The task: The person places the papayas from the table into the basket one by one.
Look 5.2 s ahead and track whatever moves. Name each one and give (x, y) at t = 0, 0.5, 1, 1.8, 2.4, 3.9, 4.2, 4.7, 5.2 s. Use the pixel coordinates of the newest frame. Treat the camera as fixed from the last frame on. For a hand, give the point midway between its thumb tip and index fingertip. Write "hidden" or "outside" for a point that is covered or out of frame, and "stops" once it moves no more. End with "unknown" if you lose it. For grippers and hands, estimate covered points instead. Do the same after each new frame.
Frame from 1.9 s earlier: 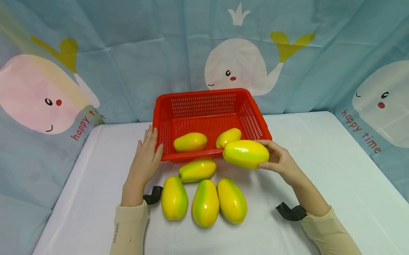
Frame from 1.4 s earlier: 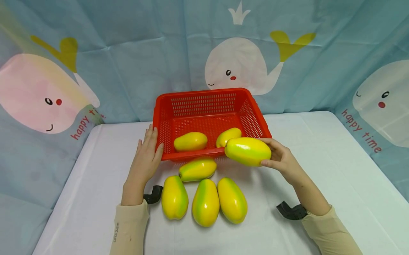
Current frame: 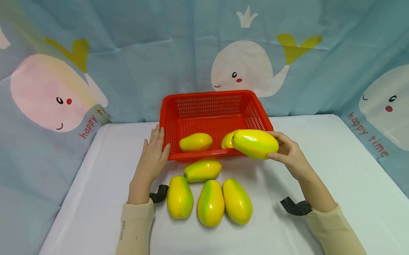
yellow-green papaya: (255, 144) (241, 125) (228, 119) (216, 123) (217, 126) (212, 128) stops
right hand: (262, 145) (248, 125) (233, 118) (219, 121) (217, 124) (219, 122) (224, 125) (239, 147) (242, 169)

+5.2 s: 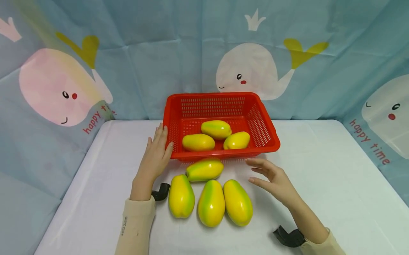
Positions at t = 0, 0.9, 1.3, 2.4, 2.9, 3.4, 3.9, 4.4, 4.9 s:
yellow-green papaya: (238, 203) (238, 203) (238, 203) (240, 196) (240, 196) (240, 196) (242, 189) stops
right hand: (245, 170) (240, 190) (238, 194) (233, 197) (232, 198) (231, 197) (235, 191) (239, 188) (240, 190)

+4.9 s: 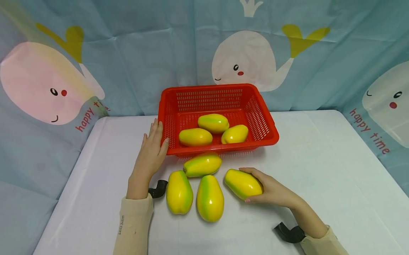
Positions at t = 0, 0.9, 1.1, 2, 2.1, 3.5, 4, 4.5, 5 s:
yellow-green papaya: (243, 184) (242, 185) (244, 183) (244, 159) (241, 154) (215, 125) (212, 126) (207, 127) (206, 130)
right hand: (238, 186) (237, 186) (238, 185) (240, 159) (237, 154) (209, 122) (208, 123) (204, 124) (204, 127)

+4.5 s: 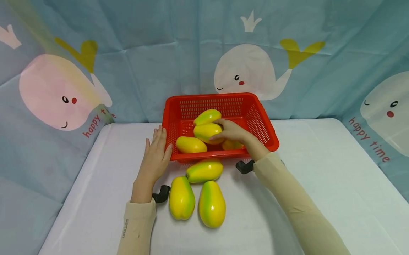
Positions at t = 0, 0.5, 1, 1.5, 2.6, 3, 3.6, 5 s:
right hand: (206, 130) (206, 133) (207, 131) (208, 128) (225, 182) (218, 195) (210, 203) (209, 209)

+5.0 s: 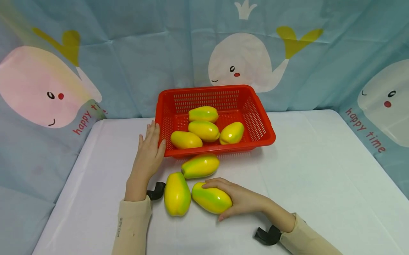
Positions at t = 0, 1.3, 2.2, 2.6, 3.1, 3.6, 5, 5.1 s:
yellow-green papaya: (212, 198) (212, 197) (212, 196) (214, 193) (217, 190) (223, 183) (237, 168) (238, 168)
right hand: (205, 205) (205, 202) (205, 200) (208, 197) (211, 194) (217, 187) (231, 171) (232, 171)

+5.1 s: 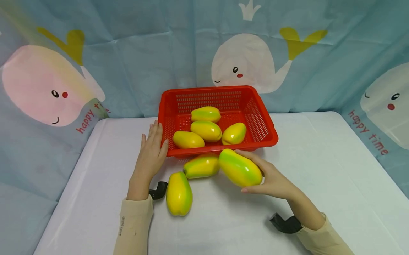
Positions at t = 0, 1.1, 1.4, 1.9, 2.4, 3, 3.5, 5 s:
yellow-green papaya: (240, 169) (242, 125) (239, 114) (240, 110) (237, 113) (231, 113) (229, 121) (231, 121)
right hand: (235, 171) (237, 124) (235, 113) (235, 109) (234, 112) (230, 110) (228, 114) (238, 127)

